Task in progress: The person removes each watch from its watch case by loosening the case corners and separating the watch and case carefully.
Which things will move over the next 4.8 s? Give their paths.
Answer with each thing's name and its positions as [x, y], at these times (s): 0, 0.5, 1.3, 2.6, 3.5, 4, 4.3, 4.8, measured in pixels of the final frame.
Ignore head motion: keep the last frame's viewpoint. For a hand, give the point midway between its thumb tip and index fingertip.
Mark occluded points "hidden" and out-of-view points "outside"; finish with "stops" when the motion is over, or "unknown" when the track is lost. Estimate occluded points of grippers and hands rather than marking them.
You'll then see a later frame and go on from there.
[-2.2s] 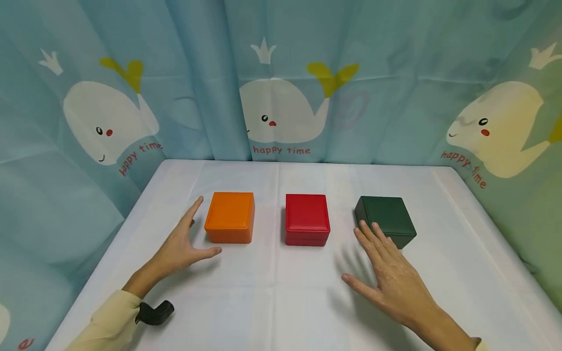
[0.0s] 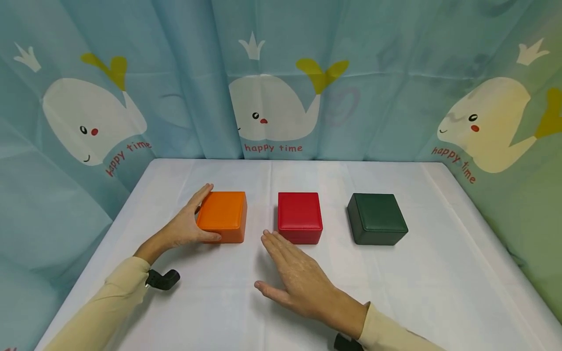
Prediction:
left hand: [216, 209] [218, 213] [218, 213] [217, 211] [218, 205] [217, 202] stops
right hand: [258, 262] [251, 254] [237, 234] stops

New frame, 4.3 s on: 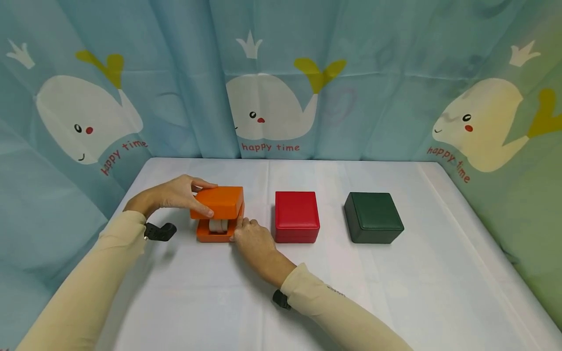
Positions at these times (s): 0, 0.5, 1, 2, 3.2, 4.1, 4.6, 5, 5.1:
orange watch case: [218, 213] [218, 213] [219, 212] [219, 207] [220, 201] stops
left hand: [214, 200] [214, 197] [214, 193] [215, 184] [215, 163] [201, 154] [199, 188] [212, 207] [214, 208]

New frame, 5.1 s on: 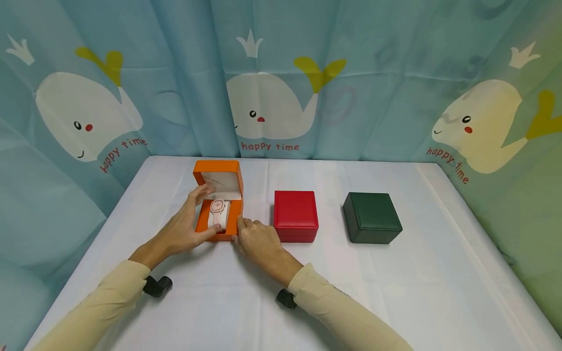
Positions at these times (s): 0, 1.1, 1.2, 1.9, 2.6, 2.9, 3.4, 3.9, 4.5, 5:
pink wristwatch: [218, 208] [218, 208] [218, 208] [216, 209] [215, 214] [213, 214] [212, 214] [211, 209] [221, 216] [221, 220]
white watch cushion: [220, 215] [220, 215] [220, 215] [219, 216] [218, 214] [217, 211] [217, 212] [216, 213] [224, 226] [224, 232]
left hand: [213, 207] [216, 209] [216, 209] [217, 209] [218, 214] [216, 212] [216, 213] [212, 212] [218, 225] [218, 231]
right hand: [235, 228] [236, 227] [236, 228] [236, 228] [236, 228] [235, 228] [237, 228] [232, 220] [223, 227] [224, 232]

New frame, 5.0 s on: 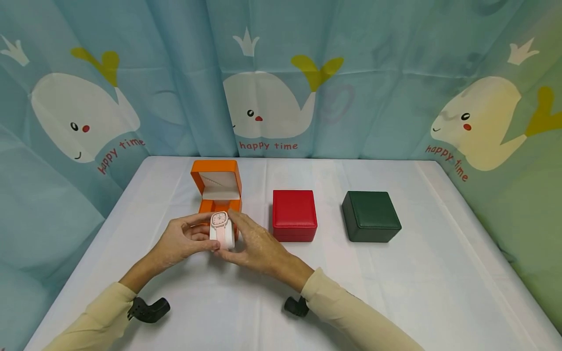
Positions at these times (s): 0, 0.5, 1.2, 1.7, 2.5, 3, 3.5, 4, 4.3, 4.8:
pink wristwatch: [220, 220] [221, 224] [223, 231] [224, 232] [226, 237] stops
white watch cushion: [222, 232] [223, 236] [223, 242] [222, 243] [224, 245] stops
left hand: [216, 231] [217, 233] [217, 243] [216, 242] [219, 246] stops
right hand: [222, 232] [223, 235] [219, 243] [218, 246] [222, 245] [222, 247] [225, 249] [229, 249] [229, 250] [226, 247]

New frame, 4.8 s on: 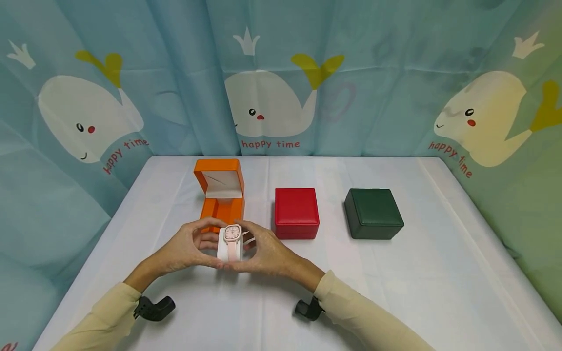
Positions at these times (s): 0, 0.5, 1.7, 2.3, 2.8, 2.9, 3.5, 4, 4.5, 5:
pink wristwatch: [233, 235] [233, 238] [235, 239] [237, 239] [238, 237] [239, 235] [242, 232] [238, 241] [233, 275] [222, 279]
white watch cushion: [228, 245] [226, 247] [225, 247] [225, 248] [223, 244] [221, 243] [218, 238] [215, 232] [213, 229] [209, 222]
left hand: [224, 247] [222, 248] [220, 247] [221, 247] [218, 247] [218, 246] [214, 241] [210, 233] [208, 231] [204, 224]
right hand: [228, 244] [228, 247] [234, 233] [234, 235] [235, 234] [236, 233] [240, 227] [237, 234] [234, 247] [223, 251]

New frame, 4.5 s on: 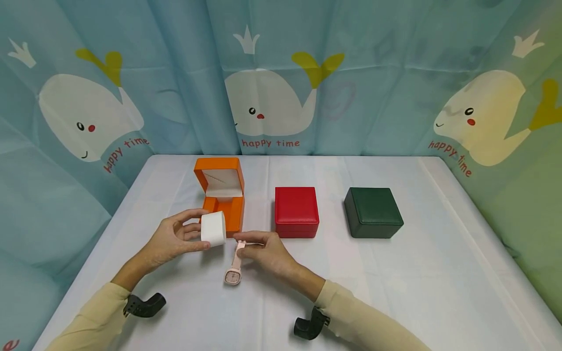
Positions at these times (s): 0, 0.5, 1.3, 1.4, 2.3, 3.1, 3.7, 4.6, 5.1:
pink wristwatch: [234, 273] [222, 277] [206, 278] stops
white watch cushion: [213, 228] [209, 221] [199, 213] [198, 213] [198, 212] [197, 211] [208, 214] [215, 212] [219, 212]
left hand: [209, 230] [204, 222] [192, 213] [191, 213] [193, 212] [189, 210] [202, 213] [211, 211] [214, 211]
right hand: [234, 245] [224, 250] [208, 252] [209, 252] [200, 274] [213, 246] [232, 231] [229, 238] [232, 242]

